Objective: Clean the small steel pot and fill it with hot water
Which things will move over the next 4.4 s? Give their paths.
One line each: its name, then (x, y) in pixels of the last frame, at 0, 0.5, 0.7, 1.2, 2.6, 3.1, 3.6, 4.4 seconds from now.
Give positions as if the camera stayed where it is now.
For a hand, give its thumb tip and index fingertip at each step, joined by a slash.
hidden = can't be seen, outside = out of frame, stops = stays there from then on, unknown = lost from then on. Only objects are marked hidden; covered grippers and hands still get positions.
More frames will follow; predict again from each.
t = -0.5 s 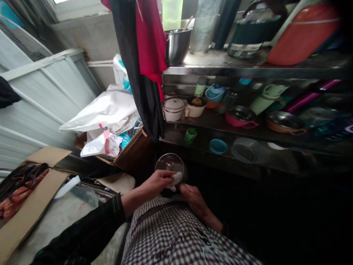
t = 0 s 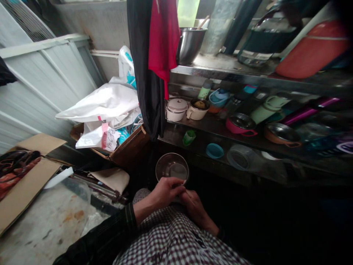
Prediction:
small steel pot with handle: (172, 169) (174, 167) (175, 166) (174, 167) (254, 193) (336, 222) outside outside
crumpled white tissue: (168, 173) (159, 164) (153, 167) (153, 167) hidden (306, 209) outside outside
left hand: (185, 187)/(187, 185) (152, 164)/(155, 156) (147, 166)/(150, 159) (151, 163)/(151, 159) (231, 188)/(227, 190) (302, 210)/(300, 213) outside unknown

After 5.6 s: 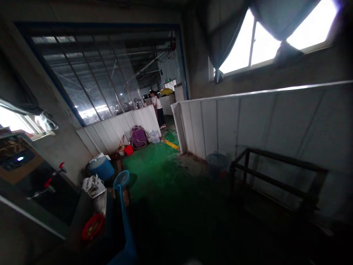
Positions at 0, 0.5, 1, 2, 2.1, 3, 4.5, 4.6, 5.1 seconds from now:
small steel pot with handle: hidden hidden (160, 155) (137, 144) (135, 143) (134, 139) (130, 135) (134, 134) (126, 132)
crumpled white tissue: hidden hidden (150, 153) (134, 143) (135, 142) (135, 138) (124, 139) (119, 141) (117, 139)

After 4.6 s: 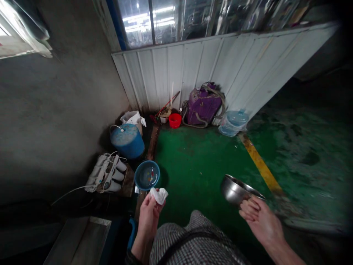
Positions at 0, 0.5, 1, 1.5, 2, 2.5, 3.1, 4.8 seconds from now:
small steel pot with handle: (240, 191) (195, 119) (165, 94) (165, 83) (168, 78) (165, 78) (160, 78) (152, 88)
crumpled white tissue: (159, 196) (160, 132) (156, 107) (153, 91) (159, 70) (157, 75) (156, 81) hidden
left hand: (157, 192)/(159, 188) (162, 131)/(160, 132) unknown
right hand: (248, 197)/(257, 208) (199, 120)/(201, 127) (171, 92)/(175, 95) (171, 80)/(174, 83) (174, 74)/(177, 77) (171, 76)/(174, 78) (164, 76)/(167, 76) (155, 85)/(156, 88)

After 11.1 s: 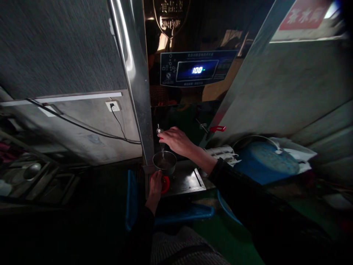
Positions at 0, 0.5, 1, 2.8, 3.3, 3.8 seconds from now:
small steel pot with handle: (164, 162) (159, 177) (169, 171) hidden (170, 171) (169, 159)
left hand: (161, 171)/(164, 175) (158, 190)/(160, 197) (172, 179)/(172, 183) unknown
right hand: (160, 141)/(161, 139) (196, 168)/(193, 158) (237, 253)/(229, 246) unknown

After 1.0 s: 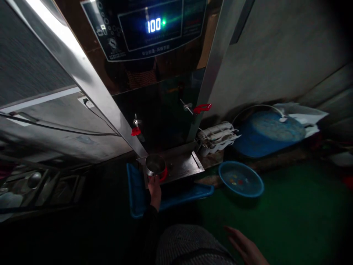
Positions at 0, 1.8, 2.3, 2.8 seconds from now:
small steel pot with handle: (156, 165) hidden (152, 167) (141, 157)

